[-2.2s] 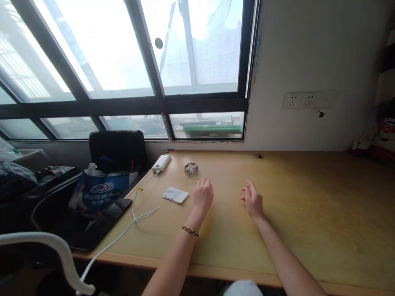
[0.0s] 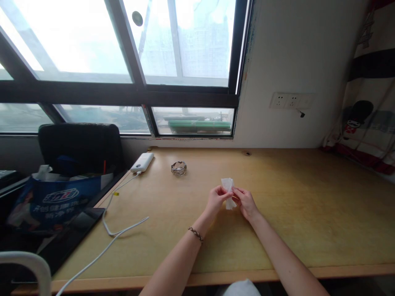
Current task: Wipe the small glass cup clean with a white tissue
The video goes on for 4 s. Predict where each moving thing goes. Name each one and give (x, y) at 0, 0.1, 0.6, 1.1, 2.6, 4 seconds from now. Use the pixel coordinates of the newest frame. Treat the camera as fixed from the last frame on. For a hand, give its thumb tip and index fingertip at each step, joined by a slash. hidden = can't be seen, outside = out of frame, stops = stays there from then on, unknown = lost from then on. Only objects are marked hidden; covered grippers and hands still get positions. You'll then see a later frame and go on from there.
white tissue: (228, 192) (230, 193) (230, 194) (231, 193) (240, 188) (232, 203)
small glass cup: (179, 169) (179, 169) (179, 169) (179, 169) (231, 180) (230, 192)
left hand: (232, 194)/(228, 195) (232, 194)/(227, 195) (229, 190)/(226, 190) (222, 187)/(222, 189) (231, 192)/(233, 191) (225, 188)/(225, 184)
right hand: (234, 189)/(230, 189) (235, 188)/(231, 189) (235, 189)/(233, 189) (239, 186)/(237, 187) (248, 183)/(237, 181) (233, 190)/(233, 192)

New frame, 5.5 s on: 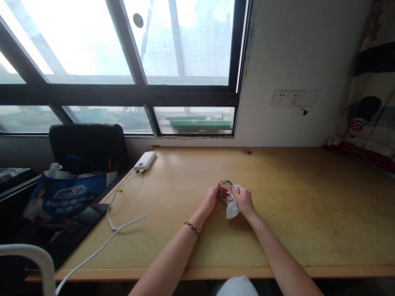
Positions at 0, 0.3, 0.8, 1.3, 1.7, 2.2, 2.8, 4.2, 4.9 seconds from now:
white tissue: (233, 205) (232, 207) (234, 200) (238, 190) (236, 191) (230, 187) (227, 189) stops
small glass cup: (225, 191) (228, 187) (225, 190) (229, 202) (225, 192) (218, 183) (217, 185) (217, 190) (216, 188)
left hand: (219, 183)/(228, 191) (232, 197)/(233, 189) (220, 184)/(227, 185) (224, 188)/(235, 201) (217, 183)/(230, 191) (213, 181)/(219, 180) (209, 180)/(217, 180) (209, 181)/(221, 182) (207, 180)/(221, 182)
right hand: (232, 187)/(232, 195) (235, 186)/(235, 195) (231, 188)/(233, 189) (233, 188)/(232, 190) (235, 183)/(229, 181) (232, 187)/(227, 180) (230, 191)/(224, 181) (232, 191)/(225, 183) (231, 192)/(224, 186)

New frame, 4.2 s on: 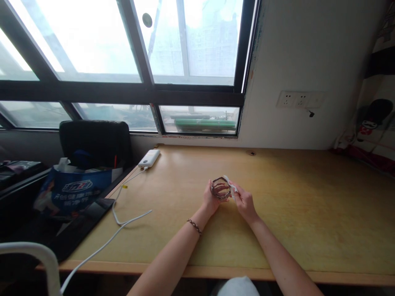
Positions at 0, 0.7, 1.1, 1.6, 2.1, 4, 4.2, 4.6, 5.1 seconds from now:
white tissue: (231, 187) (229, 188) (225, 193) (228, 189) (233, 195) hidden (238, 202) (239, 201) (242, 197)
small glass cup: (220, 189) (219, 188) (218, 184) (217, 185) (223, 185) (229, 189) (229, 190) (230, 187) (232, 184)
left hand: (213, 180)/(225, 182) (210, 180)/(224, 181) (207, 180)/(218, 180) (208, 179)/(218, 180) (230, 192)/(222, 181) (235, 198)/(228, 181) (235, 198)/(228, 181) (234, 194)/(227, 177) (225, 183)/(237, 187)
right hand: (235, 191)/(229, 183) (235, 192)/(227, 186) (229, 198)/(220, 190) (231, 196)/(224, 186) (232, 193)/(227, 186) unknown

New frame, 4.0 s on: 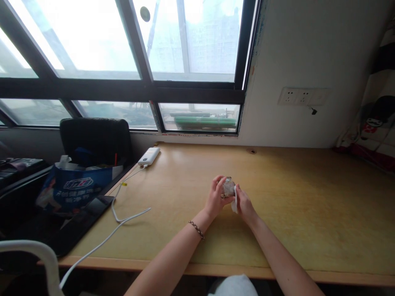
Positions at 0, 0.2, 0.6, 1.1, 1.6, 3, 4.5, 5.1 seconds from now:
white tissue: hidden (237, 201) (239, 199) (241, 196) (230, 200) (221, 183) (221, 193) (226, 196)
left hand: (234, 197)/(227, 179) (235, 196)/(227, 179) (233, 192)/(227, 175) (225, 182)/(236, 186) (223, 180)/(230, 183) (222, 182)/(225, 180) (220, 181)/(225, 181) (226, 183)/(231, 183)

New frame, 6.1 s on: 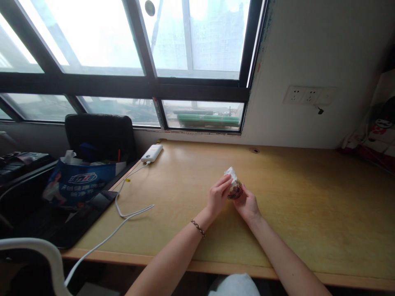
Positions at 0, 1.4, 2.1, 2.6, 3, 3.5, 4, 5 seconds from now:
white tissue: (231, 177) (232, 180) (223, 181) (220, 180) (222, 179) (226, 182) (232, 195) (220, 185)
small glass cup: (234, 189) (231, 194) (231, 184) (223, 188) (229, 182) (234, 180) (237, 181) (229, 187)
left hand: (232, 187)/(234, 180) (227, 182)/(231, 181) (224, 179)/(227, 178) (220, 178)/(222, 181) (219, 176)/(223, 175) (226, 181)/(230, 176) (234, 189)/(233, 190) (221, 176)/(221, 180)
right hand: (241, 185)/(238, 181) (238, 186)/(235, 185) (241, 182)/(236, 179) (236, 187)/(231, 190) (239, 184)/(233, 185) (240, 184)/(236, 182) (242, 184)/(240, 183) (241, 186)/(235, 191)

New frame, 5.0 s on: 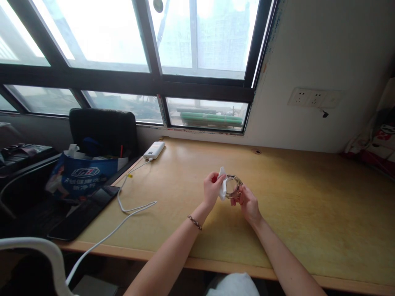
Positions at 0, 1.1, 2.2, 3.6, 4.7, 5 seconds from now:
white tissue: (222, 184) (240, 191) (230, 195) (232, 192) (241, 191) (232, 183)
small glass cup: (232, 187) (246, 180) (235, 185) (227, 181) (227, 187) (224, 184)
left hand: (224, 175)/(223, 179) (243, 198)/(247, 198) (230, 181)/(235, 183) (219, 176)/(230, 175) (224, 181)/(230, 182) (225, 180)/(225, 179)
right hand: (244, 186)/(237, 191) (257, 180)/(253, 181) (247, 182)/(242, 187) (235, 188)/(237, 177) (246, 184)/(241, 185) (232, 191)/(228, 188)

